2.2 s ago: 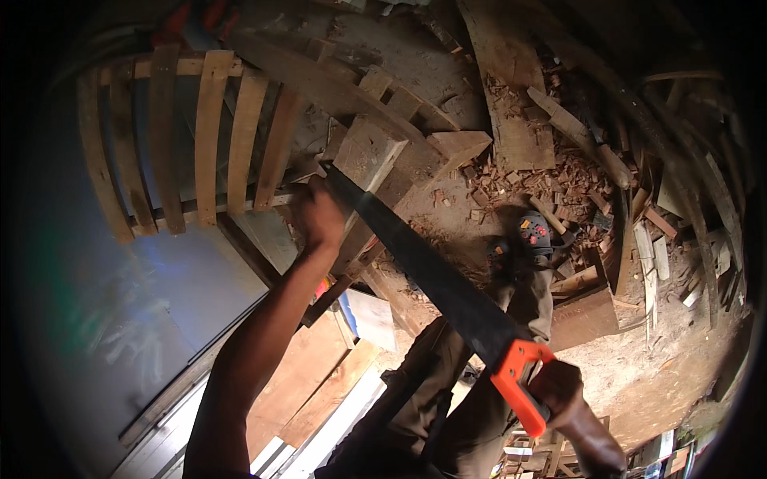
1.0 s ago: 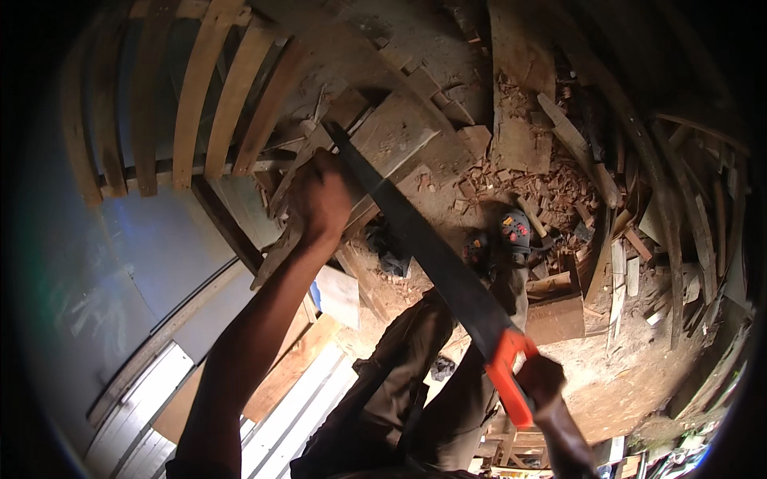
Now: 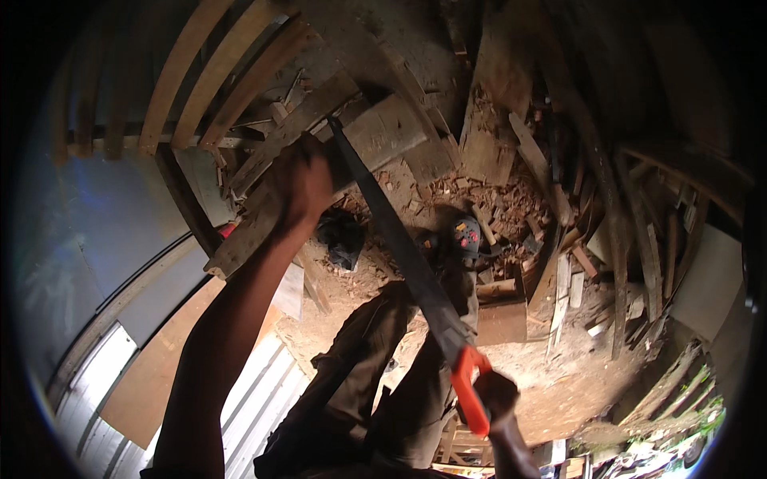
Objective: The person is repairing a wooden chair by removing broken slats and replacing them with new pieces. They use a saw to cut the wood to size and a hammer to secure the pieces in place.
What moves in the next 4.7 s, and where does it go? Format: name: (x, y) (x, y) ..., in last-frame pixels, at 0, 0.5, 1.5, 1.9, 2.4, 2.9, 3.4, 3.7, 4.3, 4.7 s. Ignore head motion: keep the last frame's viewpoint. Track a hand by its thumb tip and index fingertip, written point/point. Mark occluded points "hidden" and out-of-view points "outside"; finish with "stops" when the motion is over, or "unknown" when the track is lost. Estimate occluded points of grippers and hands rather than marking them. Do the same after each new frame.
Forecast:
hand saw with orange handle: (419, 281) (400, 245) (359, 169) (408, 235) (390, 234) (389, 215) (510, 398) (446, 463) hidden hidden
thick wooden beam: (318, 182) (317, 184) (320, 190) (320, 198) (323, 209) (317, 216) (311, 216) (290, 230) (81, 346) (74, 372)
left hand: (315, 148)/(309, 148) (319, 149)/(315, 159) (339, 150)/(335, 158) (339, 148)/(333, 159) (353, 167)/(350, 170) (371, 161)/(371, 170) (402, 171)/(379, 152) (363, 202)/(325, 139) (59, 337)/(43, 296) unknown
right hand: (451, 377)/(455, 374) (439, 374)/(447, 368) (402, 283)/(416, 274) (448, 330)/(453, 309) (425, 306)/(431, 303) (453, 309)/(452, 299) (512, 416)/(513, 427) (484, 431)/(488, 446) outside outside

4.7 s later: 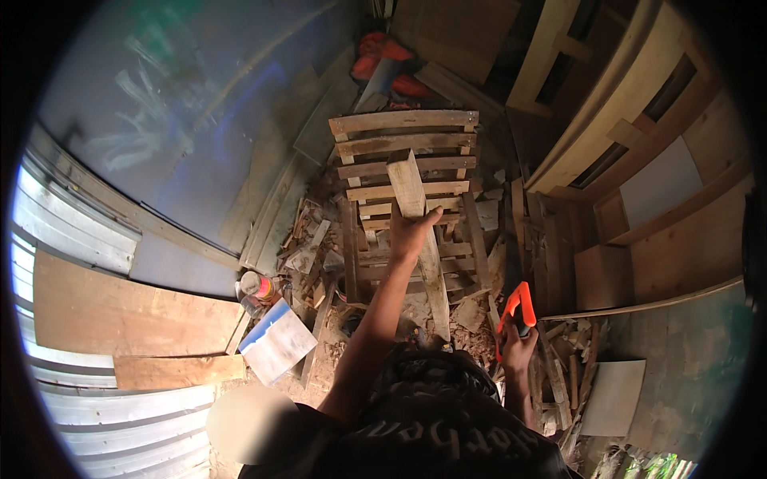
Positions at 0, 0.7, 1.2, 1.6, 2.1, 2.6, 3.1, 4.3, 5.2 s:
hand saw with orange handle: (515, 281) (526, 292) (512, 308) (479, 304) (472, 314) stops
thick wooden beam: (422, 237) (422, 290) (432, 314) (423, 304) (422, 298) (428, 301) (433, 308) (443, 320) (438, 315)
machete with wooden handle: hidden hidden hidden hidden hidden (514, 316) (511, 321) (457, 331) (471, 326)
left hand: (436, 207)/(412, 192) (438, 296)/(425, 273) (437, 323)/(430, 305) (421, 312)/(406, 297) (418, 301)/(407, 289) (425, 296)/(418, 286) (441, 307)/(430, 286) (445, 326)/(438, 308) (442, 319)/(434, 300)
right hand: (510, 315)/(508, 324) (533, 321)/(525, 329) (491, 343)/(498, 344) (463, 328)/(468, 325) (503, 321)/(512, 322) (501, 324)/(509, 324) (507, 331)/(508, 334) (451, 348)/(457, 340) (456, 351)/(455, 343)

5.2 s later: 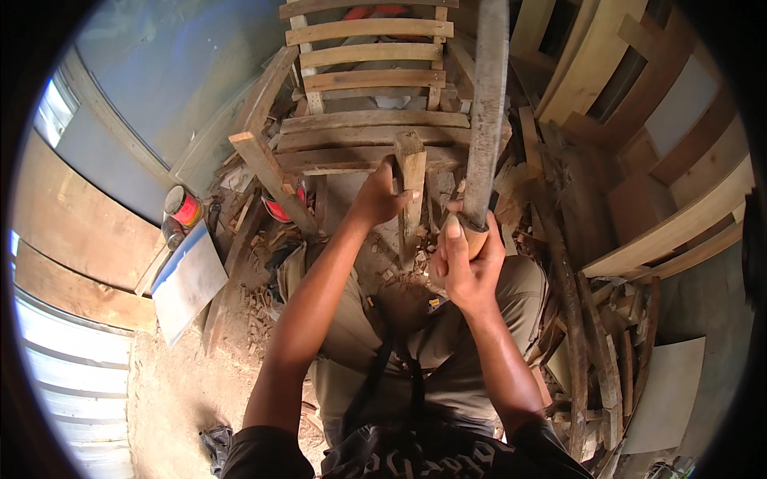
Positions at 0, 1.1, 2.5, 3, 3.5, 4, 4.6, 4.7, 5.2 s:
thick wooden beam: (410, 189) (422, 191) (423, 192) (423, 200) (430, 214) (442, 206) (431, 208) (431, 208) (431, 217)
machete with wooden handle: (484, 138) (439, 160) (448, 159) (532, 138) (448, 201) (466, 179) (633, 177) (479, 219) (453, 210)
left hand: (419, 196)/(403, 157) (428, 204)/(413, 165) (428, 206)/(415, 164) (424, 219)/(412, 178) (429, 233)/(416, 192) (441, 228)/(424, 186) (433, 223)/(419, 179) (430, 224)/(416, 182) (433, 235)/(420, 194)
right hand: (448, 224)/(445, 210) (436, 220)/(441, 219) (440, 219)/(442, 230) (473, 225)/(482, 213) (438, 260)/(445, 279) (459, 249)/(448, 255) (564, 266)/(516, 235) (484, 253)/(475, 257) (480, 241)/(456, 288)

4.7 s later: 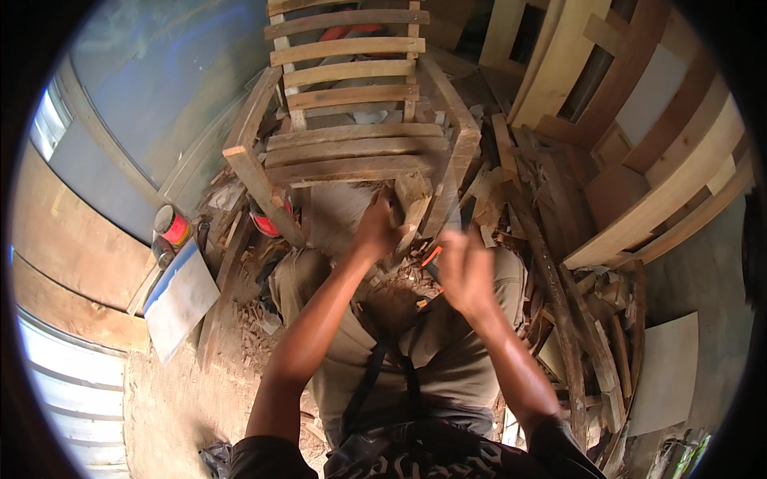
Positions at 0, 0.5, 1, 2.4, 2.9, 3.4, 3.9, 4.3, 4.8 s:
thick wooden beam: (411, 210) (412, 218) (410, 211) (422, 218) (410, 204) (405, 207) (408, 213) (381, 208) (372, 215)
machete with wooden handle: (453, 210) (431, 207) (447, 182) (442, 200) (431, 180) (430, 182) (418, 218) (409, 208) (410, 202)
left hand: (411, 224)/(396, 187) (414, 234)/(400, 198) (409, 230)/(393, 191) (427, 241)/(412, 200) (414, 224)/(396, 191) (405, 224)/(390, 186) (407, 228)/(390, 192) (382, 203)/(364, 173) (354, 206)/(345, 185)
right hand: (459, 237)/(453, 245) (457, 233)/(439, 278) (459, 240)/(438, 262) (428, 267)/(428, 266) (424, 239)/(417, 252) (435, 235)/(430, 251) (423, 251)/(427, 277) (409, 252)/(404, 273) (403, 268)/(403, 274)

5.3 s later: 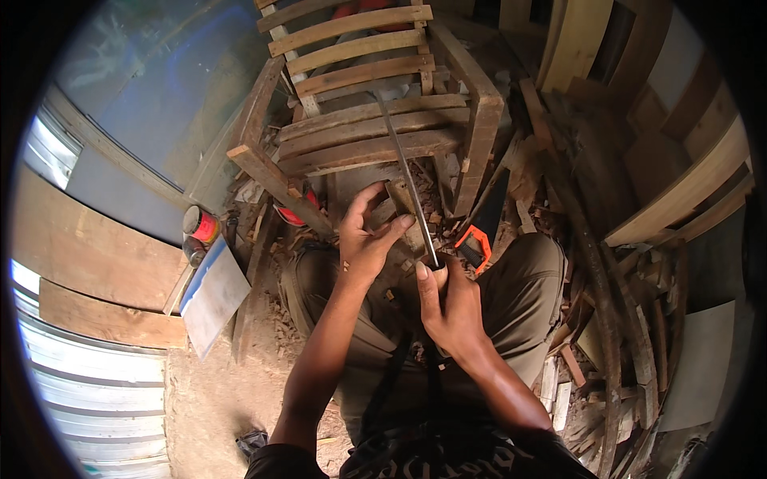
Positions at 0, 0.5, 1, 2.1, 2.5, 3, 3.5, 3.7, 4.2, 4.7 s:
thick wooden beam: (398, 220) (379, 206) (406, 212) (420, 214) (440, 215) (427, 212) (438, 216) (429, 224) (447, 225) (449, 234)
machete with wooden handle: (412, 198) (459, 179) (407, 171) (430, 178) (447, 178) (440, 175) (459, 176) (437, 191) (458, 190) (463, 199)
left hand: (408, 217)/(388, 183) (369, 197)/(349, 176) (410, 211)/(384, 180) (442, 239)/(407, 186) (455, 233)/(426, 184) (450, 231)/(415, 179) (458, 238)/(421, 182) (439, 237)/(418, 197) (455, 238)/(428, 191) (443, 261)/(419, 202)
right hand: (421, 266)/(432, 265) (447, 252)/(443, 257) (417, 254)/(432, 246) (442, 253)/(453, 254) (454, 264)/(467, 266) (449, 260)/(462, 256) (460, 275)/(471, 267) (453, 267)/(464, 266) (474, 278)/(485, 275) (476, 312)/(491, 309)

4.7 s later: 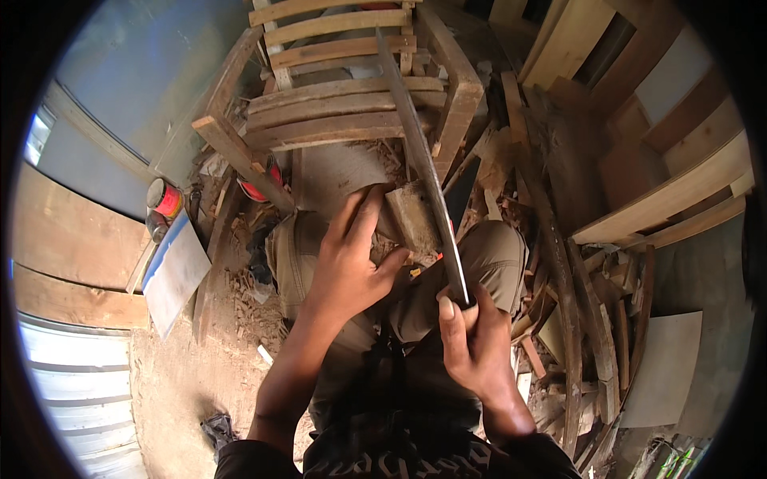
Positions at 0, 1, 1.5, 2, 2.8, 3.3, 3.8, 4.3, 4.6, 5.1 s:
thick wooden beam: (412, 222) (348, 215) (348, 220) (342, 227) (337, 228) (340, 233) (335, 225) (328, 226) stops
machete with wooden handle: (430, 186) (359, 197) (371, 214) (340, 204) (358, 177) (347, 208) (405, 166) (334, 197) (322, 210) (325, 218)
left hand: (404, 249)/(382, 186) (341, 204)/(333, 192) (334, 211)/(323, 198) (323, 220)/(315, 205) (316, 226)/(306, 211) (327, 228)/(315, 211) (312, 227)/(305, 211) (312, 222)/(303, 208) (307, 229)/(298, 216) (304, 225)/(295, 213)
right hand: (436, 305)/(453, 302) (367, 262)/(380, 265) (366, 260)/(377, 264) (355, 276)/(370, 273) (354, 276)/(365, 280) (358, 277)/(368, 287) (375, 279)/(377, 263) (352, 273)/(359, 290) (339, 273)/(354, 270) (340, 271)/(356, 273)

